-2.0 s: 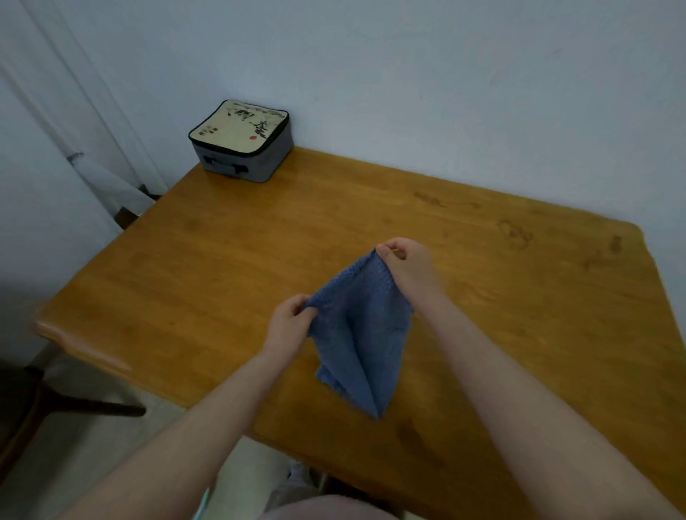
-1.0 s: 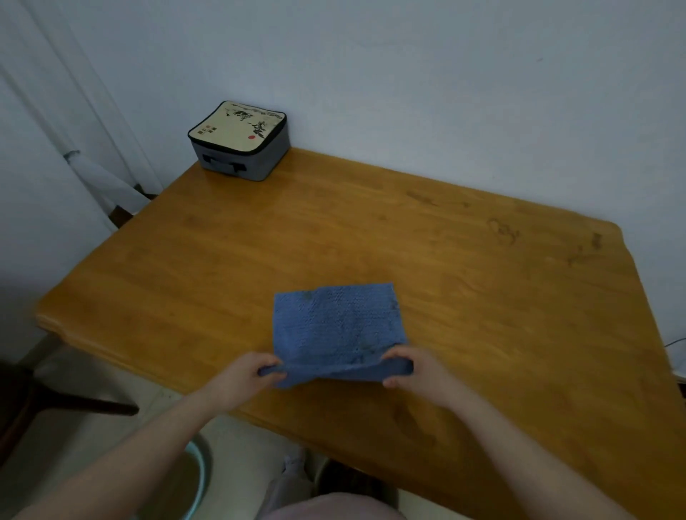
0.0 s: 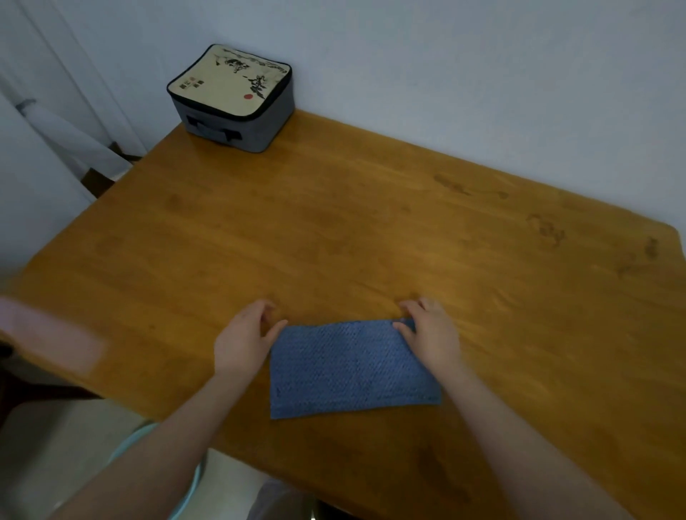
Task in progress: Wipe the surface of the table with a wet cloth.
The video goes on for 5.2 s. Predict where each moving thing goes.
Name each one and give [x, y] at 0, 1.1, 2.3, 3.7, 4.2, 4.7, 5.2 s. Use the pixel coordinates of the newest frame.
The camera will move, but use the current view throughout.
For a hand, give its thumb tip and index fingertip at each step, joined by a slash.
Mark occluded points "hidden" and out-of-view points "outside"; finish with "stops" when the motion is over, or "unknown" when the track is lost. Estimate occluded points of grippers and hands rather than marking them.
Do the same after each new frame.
blue cloth: [352, 368] [310, 368] [375, 428] [443, 448] [444, 417] [487, 487] outside
left hand: [285, 320]/[274, 315] [242, 404]/[247, 383] [295, 431]/[285, 395] [370, 495]/[352, 441] [417, 500]/[383, 454] outside/[409, 485] outside/[448, 478]
right hand: [397, 323]/[401, 307] [277, 352]/[290, 358] [337, 447]/[340, 395] [404, 454]/[411, 401] [413, 437]/[402, 389] [457, 516]/[441, 459] outside/[508, 496]

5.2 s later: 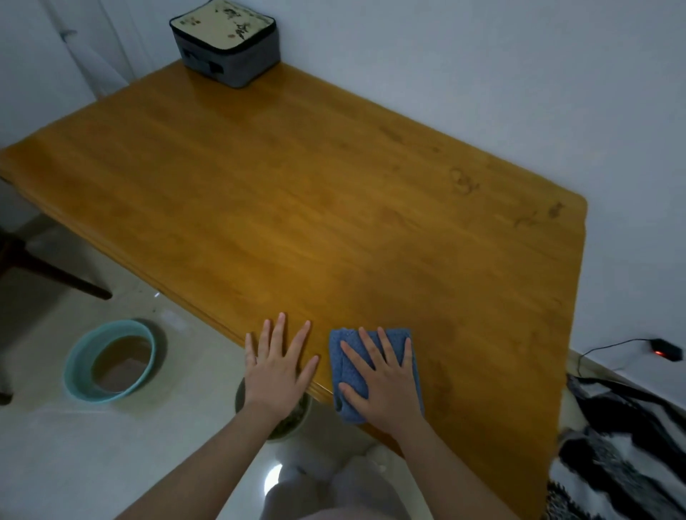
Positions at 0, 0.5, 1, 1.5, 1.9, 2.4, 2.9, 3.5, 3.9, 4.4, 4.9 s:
blue cloth: [375, 373] [382, 324] [382, 326] [416, 390] [457, 396] [467, 317] [482, 366] [511, 385] [530, 310] [535, 282] [525, 313]
left hand: [315, 352]/[302, 322] [327, 344]/[308, 317] [343, 370]/[316, 343] [369, 394]/[343, 362] [392, 403]/[369, 371] [426, 392]/[393, 369] [435, 417]/[398, 398] [478, 417]/[440, 396] [504, 366]/[466, 350] [505, 366]/[468, 353] [504, 361]/[466, 346]
right hand: [342, 382]/[345, 343] [354, 334]/[350, 301] [357, 342]/[347, 306] [390, 414]/[378, 369] [430, 416]/[418, 373] [446, 334]/[431, 302] [464, 390]/[444, 354] [499, 415]/[471, 380] [520, 332]/[494, 305] [521, 297]/[500, 275] [513, 334]/[491, 306]

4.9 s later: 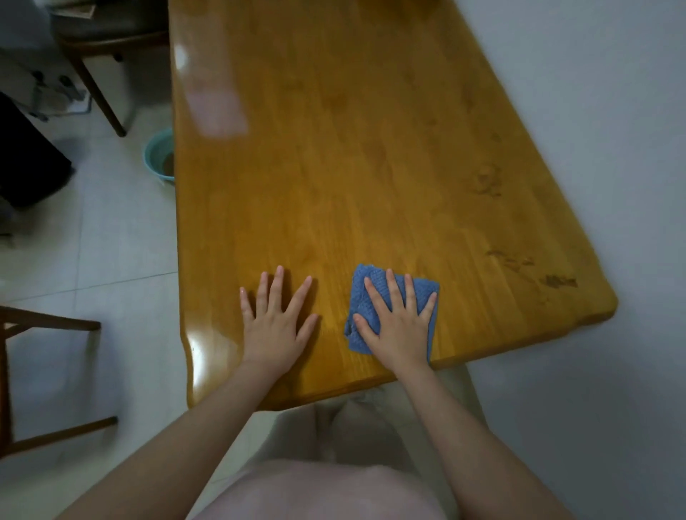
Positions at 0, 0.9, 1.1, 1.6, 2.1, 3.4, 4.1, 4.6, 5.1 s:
blue cloth: [391, 313] [492, 284] [526, 273] [483, 271] [540, 284] [490, 190] [477, 167] [507, 206] [491, 154]
left hand: [315, 313]/[304, 278] [399, 288]/[381, 256] [420, 280]/[396, 249] [422, 283]/[400, 253] [436, 278]/[414, 245] [454, 200]/[433, 175] [444, 204]/[425, 175] [450, 198]/[438, 166] [448, 155]/[437, 127]
right hand: [358, 314]/[370, 281] [464, 289]/[466, 258] [499, 276]/[498, 248] [455, 272]/[456, 244] [514, 285]/[513, 259] [467, 197]/[463, 169] [456, 169]/[454, 147] [483, 209]/[484, 186] [468, 157]/[469, 136]

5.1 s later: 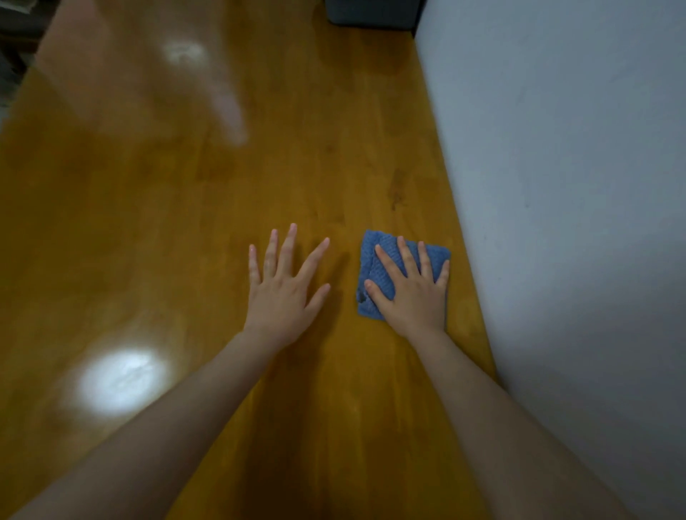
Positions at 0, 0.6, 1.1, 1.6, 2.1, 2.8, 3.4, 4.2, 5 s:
blue cloth: [403, 279] [400, 182] [372, 230] [390, 301] [429, 202] [402, 161] [336, 241] [249, 418] [404, 446]
left hand: [327, 283]/[322, 239] [330, 222]/[317, 181] [328, 248]/[316, 207] [311, 299]/[303, 251] [330, 245]/[316, 201] [329, 221]/[319, 185] [258, 265]/[246, 221] [184, 413]/[172, 356] [241, 443]/[227, 385]
right hand: [369, 280]/[382, 246] [369, 183]/[379, 157] [349, 232]/[352, 203] [380, 297]/[391, 274] [423, 192]/[433, 178] [390, 153]/[384, 138] [318, 233]/[310, 214] [221, 428]/[226, 385] [362, 457]/[381, 402]

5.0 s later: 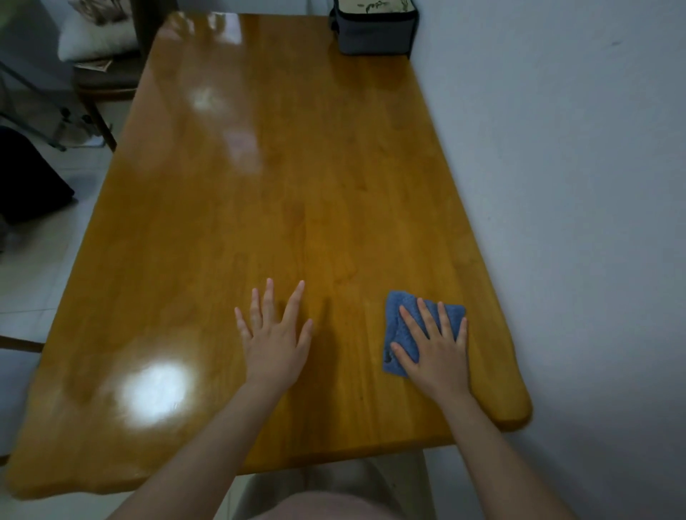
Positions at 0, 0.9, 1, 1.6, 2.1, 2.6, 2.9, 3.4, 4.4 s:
blue cloth: [426, 336] [439, 213] [439, 207] [432, 247] [377, 316] [300, 377] [308, 393] [361, 391] [152, 411]
left hand: [311, 317]/[299, 280] [353, 257]/[344, 229] [356, 258]/[347, 230] [340, 288]/[332, 257] [294, 307]/[287, 271] [215, 360]/[219, 315] [211, 387]/[218, 339] [204, 404]/[197, 360] [23, 396]/[42, 349]
right hand: [395, 343]/[406, 310] [416, 213]/[429, 190] [416, 207]/[429, 185] [407, 248]/[420, 223] [348, 319]/[362, 287] [274, 379]/[285, 344] [288, 395]/[293, 359] [337, 393]/[348, 360] [112, 416]/[152, 377]

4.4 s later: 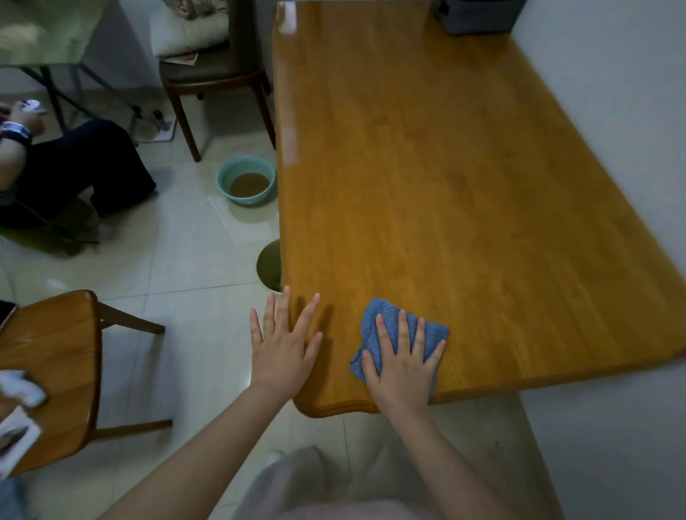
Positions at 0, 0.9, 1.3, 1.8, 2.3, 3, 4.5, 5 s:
blue cloth: [398, 346] [329, 281] [325, 247] [321, 184] [302, 139] [251, 62] [251, 182] [251, 189]
left hand: [321, 328]/[313, 293] [280, 255]/[277, 227] [240, 221]/[248, 197] [243, 167]/[252, 150] [226, 111]/[230, 90] [199, 72]/[203, 56] [242, 180]/[242, 179] [247, 190]/[243, 187]
right hand: [367, 351]/[383, 320] [296, 280]/[320, 255] [297, 236]/[327, 221] [302, 174]/[323, 163] [286, 133]/[304, 122] [242, 59]/[257, 59] [256, 182]/[263, 179] [257, 188]/[263, 190]

